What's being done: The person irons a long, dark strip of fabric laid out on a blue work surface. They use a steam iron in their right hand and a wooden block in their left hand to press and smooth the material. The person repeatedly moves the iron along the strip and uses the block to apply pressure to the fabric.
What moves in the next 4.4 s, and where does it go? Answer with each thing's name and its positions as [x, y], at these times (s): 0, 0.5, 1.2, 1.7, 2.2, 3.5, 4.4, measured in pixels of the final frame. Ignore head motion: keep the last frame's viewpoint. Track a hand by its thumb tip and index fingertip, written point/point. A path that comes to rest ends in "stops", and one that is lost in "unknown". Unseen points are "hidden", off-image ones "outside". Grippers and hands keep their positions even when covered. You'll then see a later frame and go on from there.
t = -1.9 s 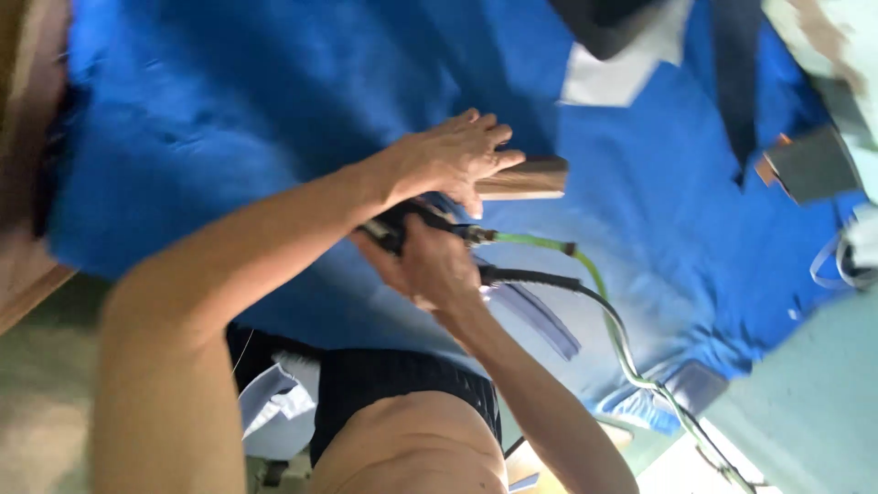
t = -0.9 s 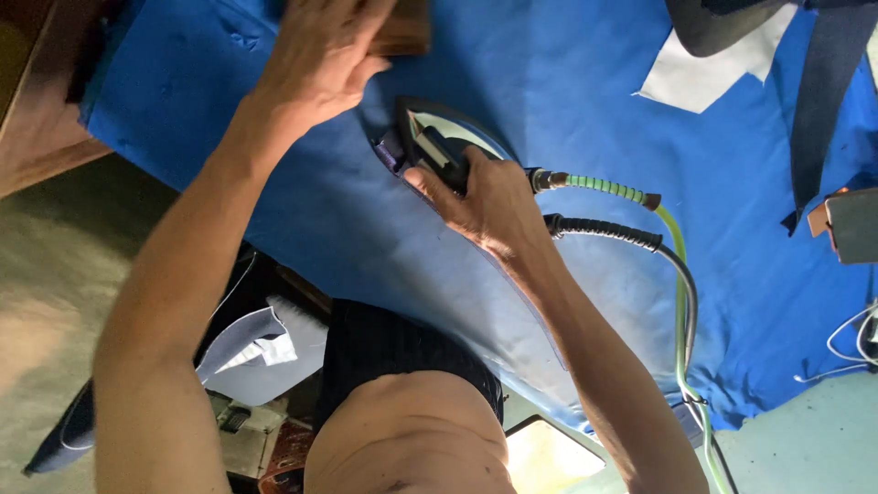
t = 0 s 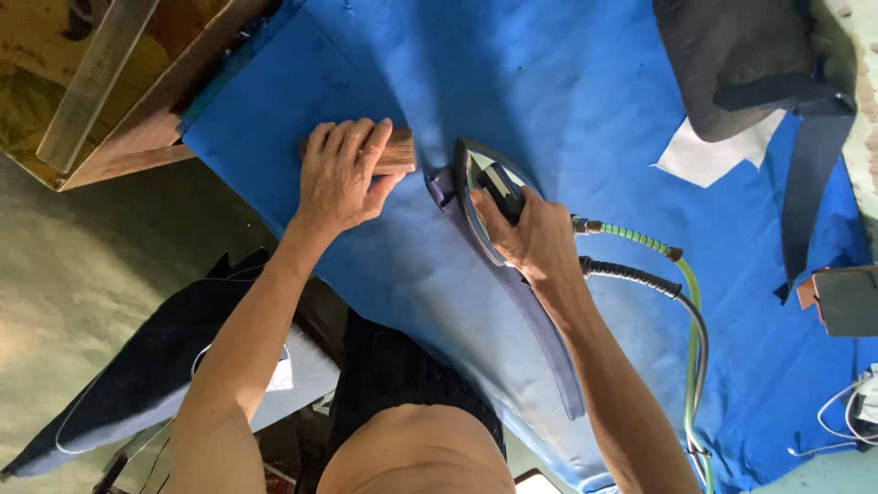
steam iron: [494, 192] [496, 192] [572, 222] [591, 315] [536, 318] [562, 376] [561, 382]
wooden block: [359, 152] [380, 209] [452, 241] [473, 212] [475, 216] [509, 272] [511, 287]
left hand: [403, 168]/[390, 120] [420, 229]/[418, 189] [457, 269]/[506, 249] [486, 241]/[531, 219] [498, 250]/[532, 226] [530, 305]/[568, 292] [522, 320]/[568, 316]
right hand: [467, 209]/[512, 230] [474, 200]/[508, 224] [548, 210]/[564, 249] [581, 320]/[593, 335] [505, 340]/[528, 345] [530, 403]/[553, 403] [530, 417]/[552, 399]

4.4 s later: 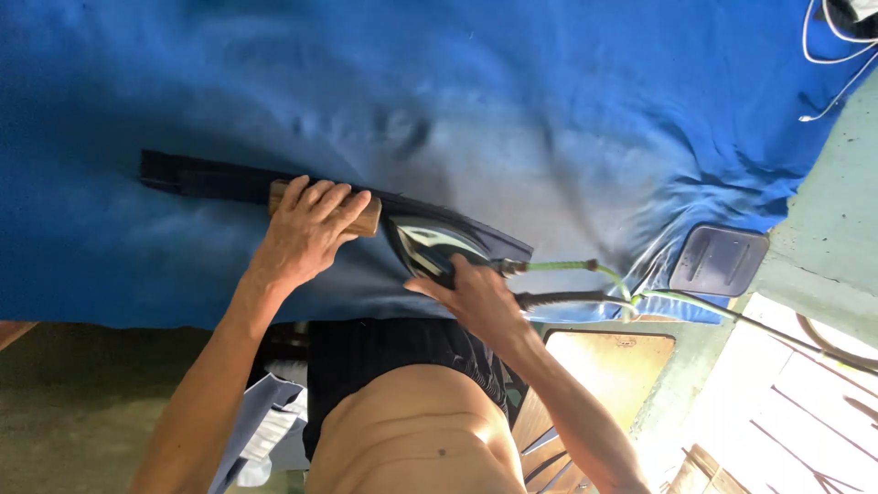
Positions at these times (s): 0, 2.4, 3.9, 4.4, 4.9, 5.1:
steam iron: [439, 254] [712, 278] stops
wooden block: [327, 207] [523, 126] stops
folded dark fabric strip: [384, 204] [412, 210] [590, 436] hidden hidden hidden
left hand: [353, 229]/[370, 193] [265, 227]/[239, 237] [512, 398]/[501, 391] [347, 68]/[349, 74] outside [389, 145]/[374, 191]

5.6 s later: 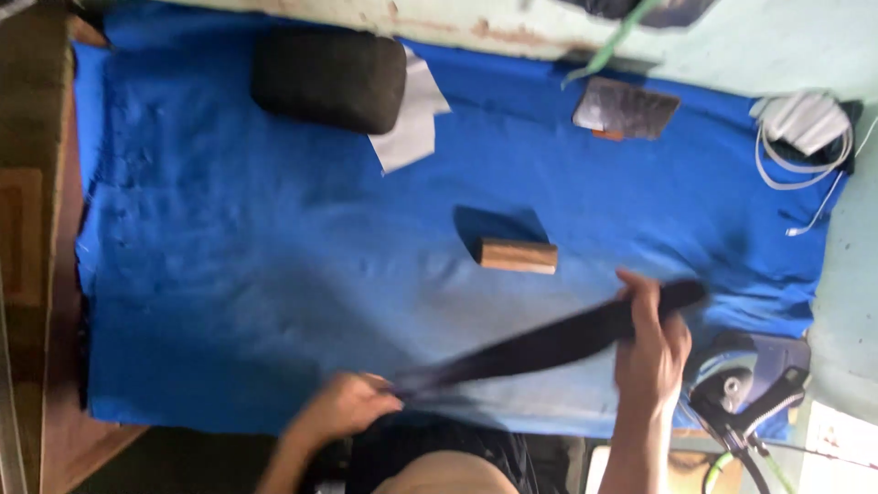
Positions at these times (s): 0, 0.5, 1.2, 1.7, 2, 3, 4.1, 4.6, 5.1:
steam iron: [738, 391] [738, 391] [735, 393] [647, 391] [580, 370] [516, 319] [493, 346] [471, 344] [473, 332]
dark fabric strip with frayed edge: [549, 346] [416, 332] [382, 329] [382, 328] [382, 328] [378, 329] [377, 331] [371, 320] [372, 313]
left hand: [397, 402]/[367, 421] [364, 289]/[355, 282] [533, 348]/[525, 364] [535, 352]/[526, 361] [538, 352]/[528, 361] [498, 380]/[515, 368] [261, 291]/[265, 294] [271, 259]/[270, 275] [271, 251]/[270, 268]
right hand: [632, 352]/[623, 275] [562, 342]/[572, 341] [773, 371]/[799, 410] [676, 379]/[665, 390] [582, 375]/[595, 363] [497, 343]/[523, 330] [476, 382]/[503, 366] [452, 381]/[479, 365] [440, 347]/[473, 349]

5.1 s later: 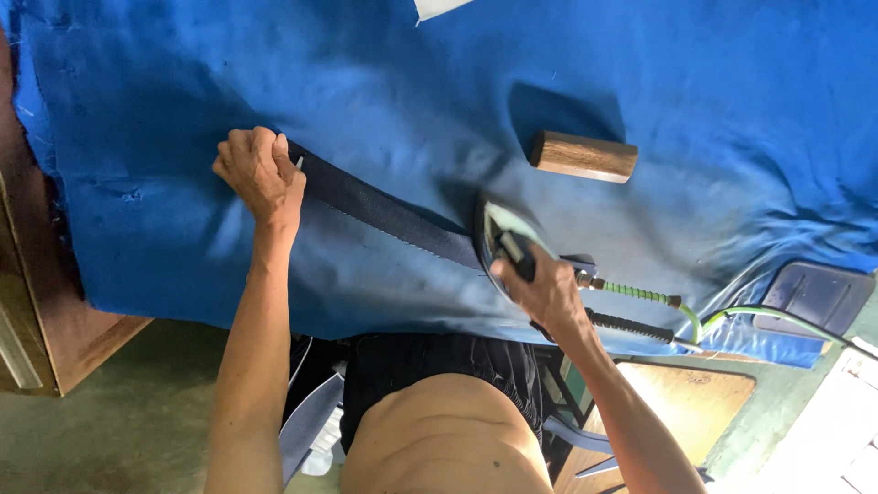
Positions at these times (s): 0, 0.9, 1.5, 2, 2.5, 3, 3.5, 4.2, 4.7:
steam iron: [519, 250] [503, 254] [499, 254] [485, 254] [470, 252] [471, 250] [467, 216] [441, 215] [442, 251]
dark fabric strip with frayed edge: [405, 224] [406, 225] [409, 220] [408, 221] [395, 214] [404, 214] [405, 213] [381, 202] [385, 210]
left hand: [275, 134]/[275, 157] [307, 163]/[275, 158] [304, 135]/[299, 154] [306, 132]/[299, 150] [307, 126]/[301, 144] [306, 119]/[303, 145] [303, 118]/[303, 140] [314, 116]/[311, 136] [321, 119]/[312, 135]
right hand: [483, 267]/[517, 270] [469, 284]/[502, 282] [471, 286]/[504, 284] [451, 299]/[486, 290] [439, 296]/[472, 283] [437, 294]/[473, 277] [428, 249]/[470, 252] [394, 236]/[432, 248] [396, 275]/[431, 285]

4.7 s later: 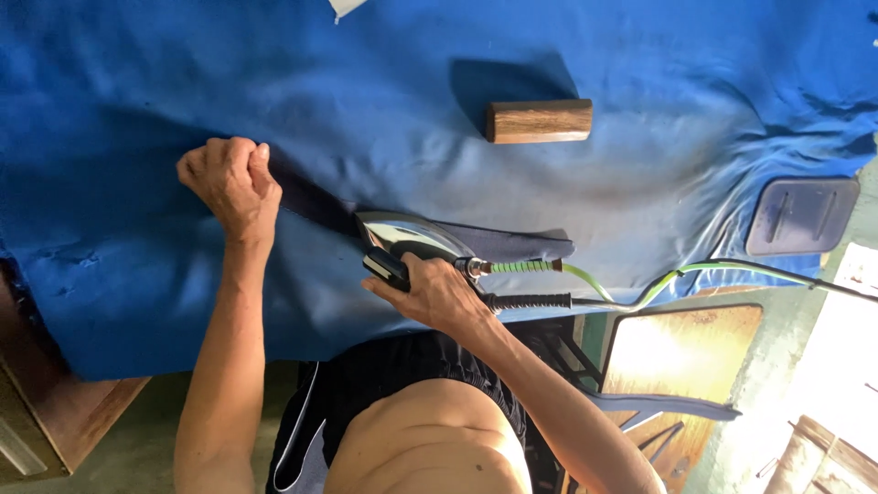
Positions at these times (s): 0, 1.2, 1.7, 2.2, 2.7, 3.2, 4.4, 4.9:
steam iron: [412, 250] [377, 229] [369, 254] [473, 266] [490, 242] [481, 249] [494, 272] [510, 292]
wooden block: [539, 121] [539, 121] [539, 121] [539, 121] [539, 121] [539, 121] [553, 127] [496, 227]
dark fabric strip with frayed edge: [350, 220] [330, 215] [366, 215] [381, 227] [390, 225] [390, 223] [373, 219] [373, 219]
left hand: [262, 142]/[257, 159] [246, 163]/[230, 182] [246, 157]/[231, 168] [254, 166]/[227, 171] [255, 151]/[240, 169] [253, 142]/[240, 157] [543, 149]/[560, 102] [490, 248]/[522, 205]
right hand: [369, 284]/[409, 286] [331, 269]/[384, 267] [321, 292]/[368, 293] [446, 276]/[478, 287] [450, 275]/[486, 272] [446, 286]/[483, 292] [451, 324]/[501, 315] [475, 344]/[505, 333]

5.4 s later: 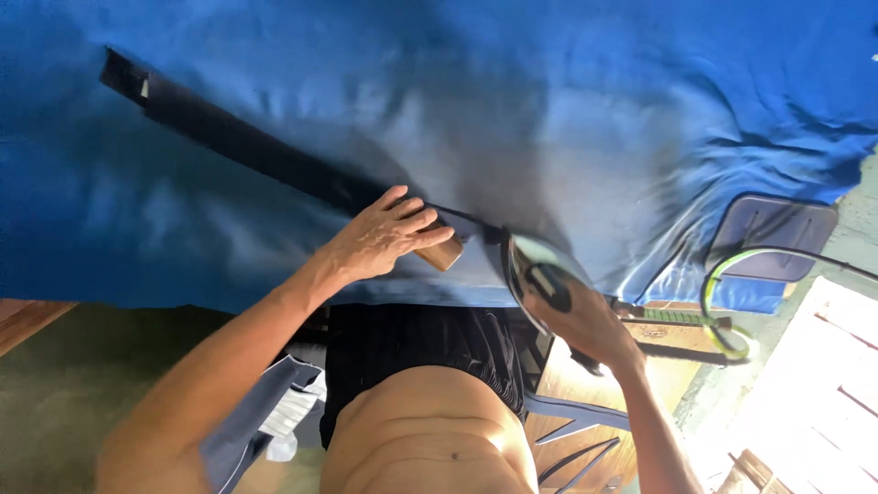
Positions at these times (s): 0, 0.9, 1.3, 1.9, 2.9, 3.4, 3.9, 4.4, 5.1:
steam iron: [551, 284] [513, 207] [473, 195] [460, 204] [467, 201] [462, 199] [456, 206] [442, 215] [435, 209]
wooden block: [423, 235] [425, 78] stops
dark fabric strip with frayed edge: [309, 172] [316, 177] [321, 178] [306, 174] [324, 170] [329, 171] [321, 168] [313, 161] [307, 159]
left hand: [408, 240]/[447, 230] [452, 246]/[461, 228] [446, 242]/[444, 233] [415, 244]/[429, 237] [424, 221]/[418, 227] [443, 225]/[442, 242] [424, 227]/[407, 225] [401, 213]/[406, 224] [397, 210]/[401, 221]
right hand: [506, 301]/[540, 300] [485, 216]/[527, 236] [442, 220]/[493, 229] [422, 233]/[473, 234] [456, 200]/[498, 218] [449, 196]/[493, 216] [439, 212]/[483, 224] [429, 209]/[469, 229] [422, 192]/[456, 225]

